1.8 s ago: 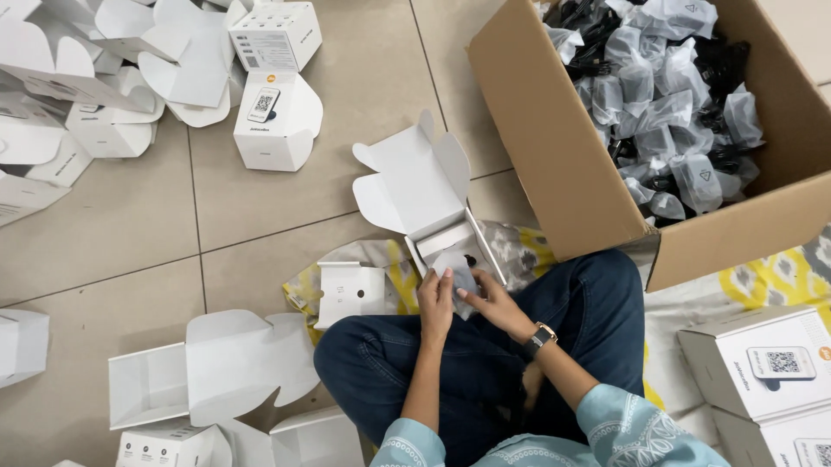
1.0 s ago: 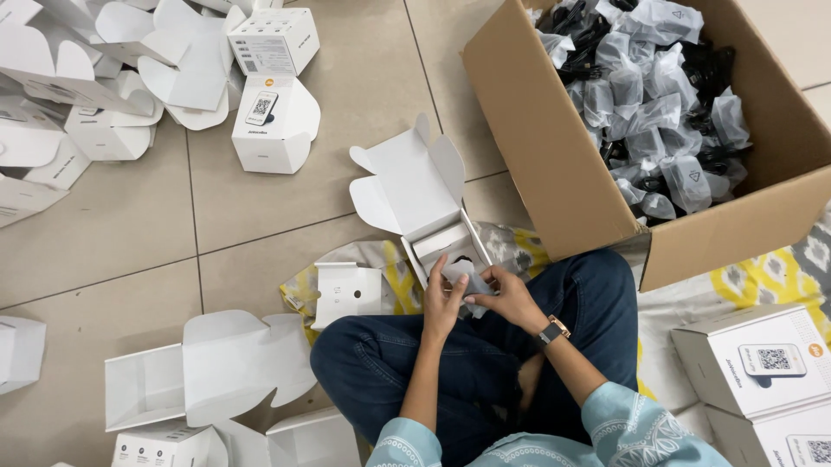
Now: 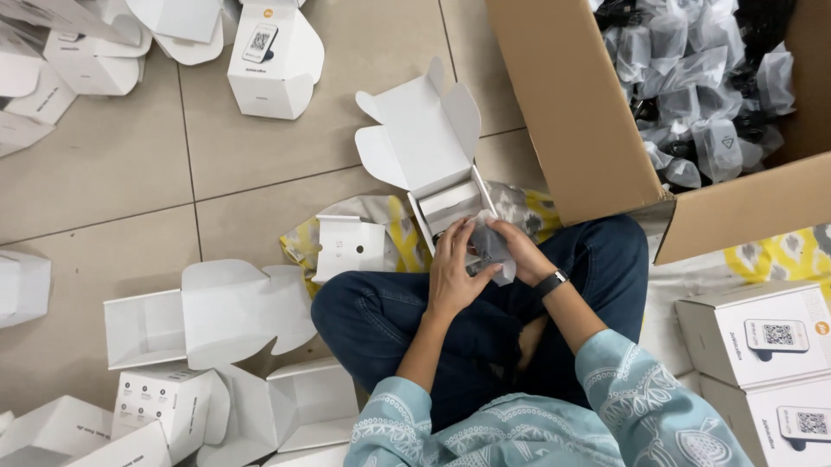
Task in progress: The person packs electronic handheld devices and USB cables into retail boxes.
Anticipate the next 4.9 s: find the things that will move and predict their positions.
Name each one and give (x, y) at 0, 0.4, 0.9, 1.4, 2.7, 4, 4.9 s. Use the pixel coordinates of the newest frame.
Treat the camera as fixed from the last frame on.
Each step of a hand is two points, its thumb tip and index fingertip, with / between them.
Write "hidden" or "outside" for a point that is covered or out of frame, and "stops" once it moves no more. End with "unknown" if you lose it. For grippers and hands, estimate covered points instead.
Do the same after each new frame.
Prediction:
small item in translucent plastic bag: (491, 249) (500, 260) (469, 269) (469, 274) (460, 234) (459, 224) (459, 214)
left hand: (498, 266)/(469, 223) (502, 274)/(485, 236) (460, 246)/(454, 241) (451, 241)/(447, 247) (461, 236)/(447, 217) (449, 216)/(434, 186) (455, 217)/(439, 195)
right hand: (493, 220)/(475, 225) (494, 227)/(477, 231) (469, 225)/(450, 231) (463, 244)/(460, 258) (481, 243)/(483, 217) (469, 246)/(472, 223) (458, 248)/(469, 220)

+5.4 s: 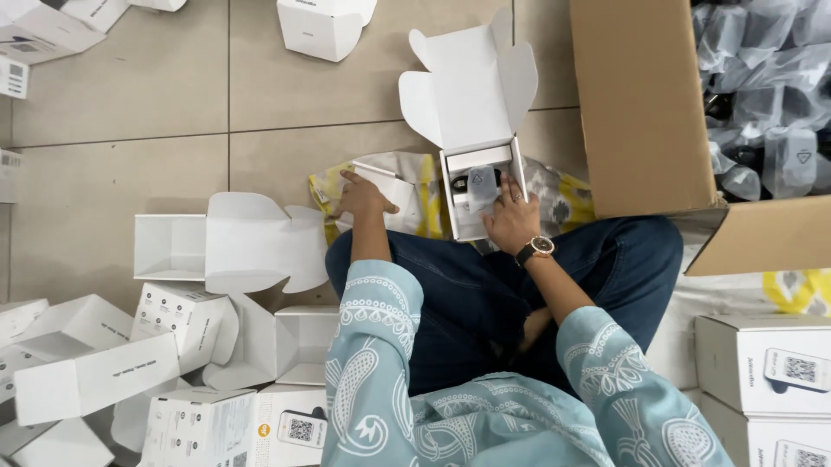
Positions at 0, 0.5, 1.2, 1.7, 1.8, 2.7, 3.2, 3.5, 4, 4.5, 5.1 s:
white cardboard insert with round hole: (380, 195) (417, 139) (497, 188) (508, 180) (507, 180) (492, 183) (495, 183) (494, 184) (496, 183) (497, 178) (493, 168)
left hand: (402, 209)/(341, 174) (425, 186)/(381, 119) (488, 216)/(488, 150) (499, 205)/(514, 146) (497, 206)/(509, 145) (451, 228)/(476, 152) (467, 227)/(461, 145) (468, 223)/(462, 144) (471, 221)/(466, 154) (482, 209)/(478, 159) (482, 185)/(474, 153)
right hand: (483, 215)/(498, 204) (495, 214)/(503, 212) (527, 229)/(553, 189) (526, 230)/(553, 189) (526, 230)/(555, 189) (524, 206)/(510, 161) (520, 212)/(523, 150) (528, 213)/(516, 151) (534, 189)/(510, 147) (528, 199)/(530, 146) (509, 200)/(528, 152)

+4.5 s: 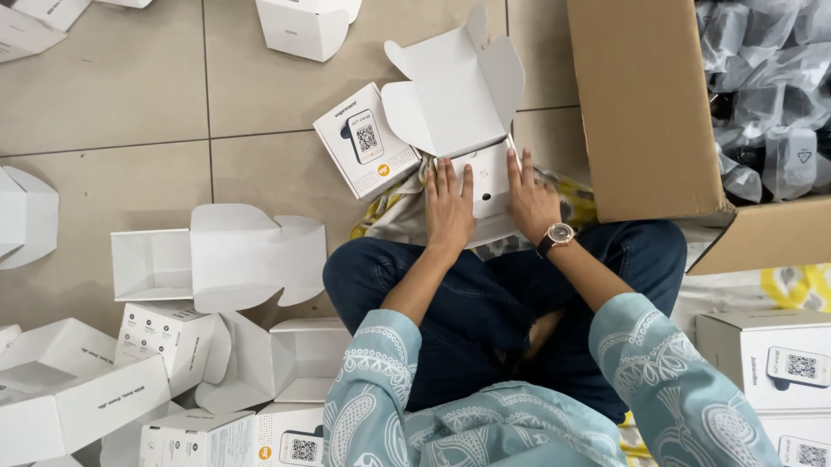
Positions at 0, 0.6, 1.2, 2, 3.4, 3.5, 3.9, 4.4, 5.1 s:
white retail box with hinged lid: (479, 189) (477, 185) (474, 186) (501, 188) (495, 187) (495, 185) (501, 194) (498, 196) (493, 189)
white cardboard insert with round hole: (483, 182) (478, 172) (480, 172) (490, 203) hidden hidden hidden hidden hidden
left hand: (469, 213)/(462, 162) (467, 188)/(459, 156) (483, 178)/(454, 157) (488, 207)/(466, 187) (507, 219)/(459, 182) (506, 219)/(455, 183) (498, 217)/(457, 180) (491, 223)/(458, 205) (501, 240)/(477, 222)
right hand: (514, 201)/(515, 148) (496, 202)/(513, 153) (499, 199)/(514, 154) (517, 190)/(525, 179) (520, 206)/(536, 176) (523, 209)/(537, 184) (525, 209)/(542, 201) (522, 213)/(532, 224) (515, 211)/(534, 209)

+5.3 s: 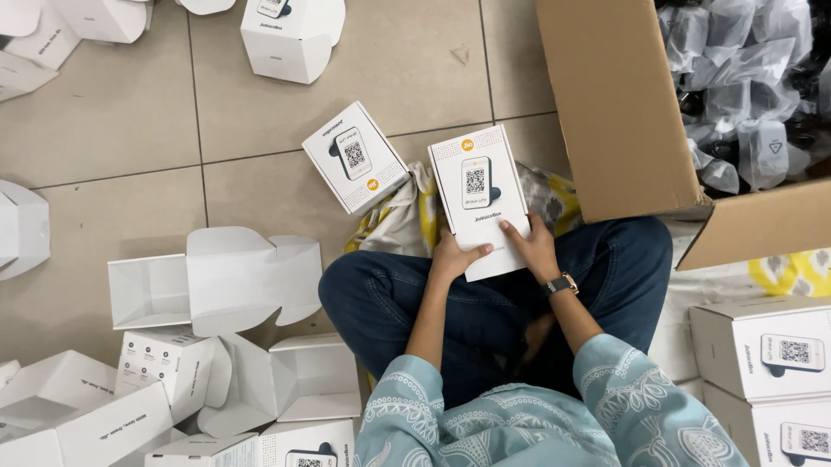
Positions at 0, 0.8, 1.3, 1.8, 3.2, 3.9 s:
white retail box with hinged lid: (479, 197) (482, 197) (483, 191) (484, 188) (479, 182) (465, 185)
left hand: (492, 247)/(464, 228) (495, 251)/(458, 210) (492, 242)/(464, 212) (493, 242)/(445, 212) (488, 226)/(448, 208) (433, 203)/(447, 213)

